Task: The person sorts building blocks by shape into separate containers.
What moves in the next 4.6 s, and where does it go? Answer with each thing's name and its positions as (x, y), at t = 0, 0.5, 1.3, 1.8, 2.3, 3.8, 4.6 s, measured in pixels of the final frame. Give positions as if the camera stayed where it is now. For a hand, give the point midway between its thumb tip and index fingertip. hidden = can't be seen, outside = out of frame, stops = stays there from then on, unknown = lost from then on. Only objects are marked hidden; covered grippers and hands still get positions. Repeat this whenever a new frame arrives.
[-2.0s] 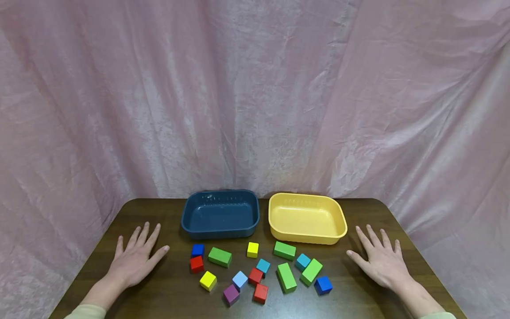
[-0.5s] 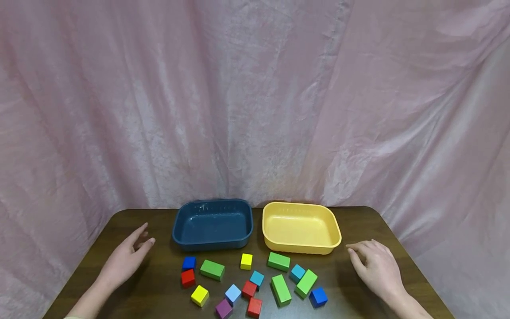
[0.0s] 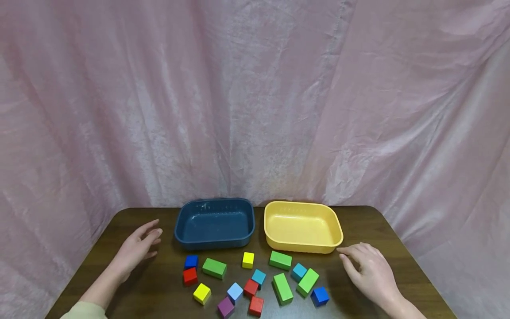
left hand: (158, 224) (166, 220) (173, 217) stops
right hand: (336, 254) (327, 263) (320, 276) (319, 279) (315, 287) (317, 291) (317, 291)

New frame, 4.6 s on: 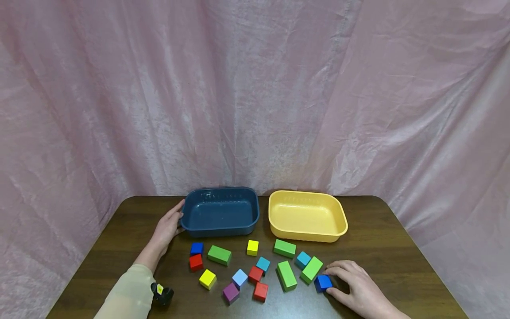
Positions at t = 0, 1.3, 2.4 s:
dark blue cube: (323, 283) (320, 230) (283, 203)
right hand: (320, 280) (320, 232) (282, 204)

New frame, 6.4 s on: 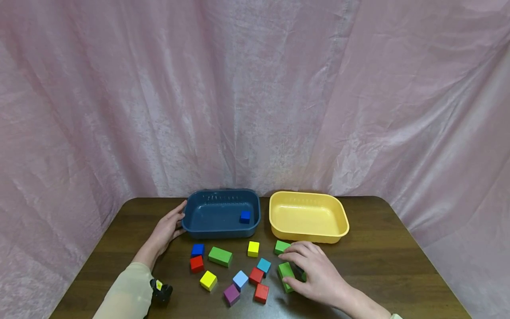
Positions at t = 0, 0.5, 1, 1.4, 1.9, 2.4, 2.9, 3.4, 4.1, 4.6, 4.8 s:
red cube: (261, 293) (261, 293) (261, 293) (261, 293) (261, 293) (262, 292) (264, 292) (273, 266) (273, 234) (269, 219) (268, 215)
right hand: (278, 268) (271, 280) (262, 293) (261, 294) (262, 295) (263, 295) (266, 292) (275, 266) (273, 235) (271, 220) (269, 216)

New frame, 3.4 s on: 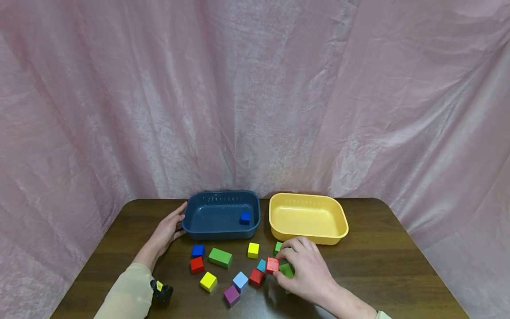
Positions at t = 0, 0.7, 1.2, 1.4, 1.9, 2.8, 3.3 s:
red cube: (273, 266) (273, 234) (269, 219) (268, 215) (264, 211) (259, 210) (256, 211)
right hand: (275, 266) (273, 236) (270, 220) (269, 216) (266, 212) (260, 211) (256, 211)

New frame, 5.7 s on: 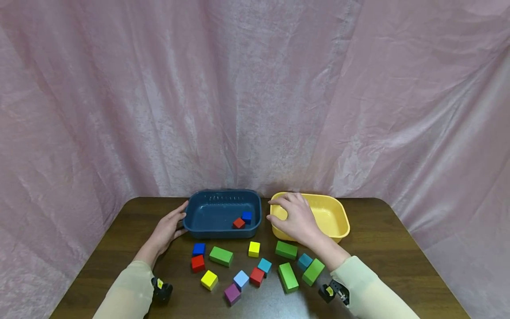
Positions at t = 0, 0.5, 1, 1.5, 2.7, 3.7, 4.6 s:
right hand: (266, 210) (266, 218) (266, 225) (267, 232) (264, 256) (266, 267) (266, 265)

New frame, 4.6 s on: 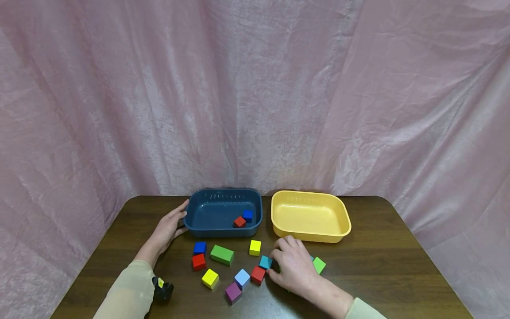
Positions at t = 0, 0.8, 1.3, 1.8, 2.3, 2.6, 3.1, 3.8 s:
teal cube: (265, 263) (269, 253) (274, 239) (273, 225) (273, 222) (273, 219) (268, 209) (259, 200)
right hand: (267, 264) (271, 253) (275, 240) (274, 226) (275, 223) (275, 220) (270, 210) (260, 200)

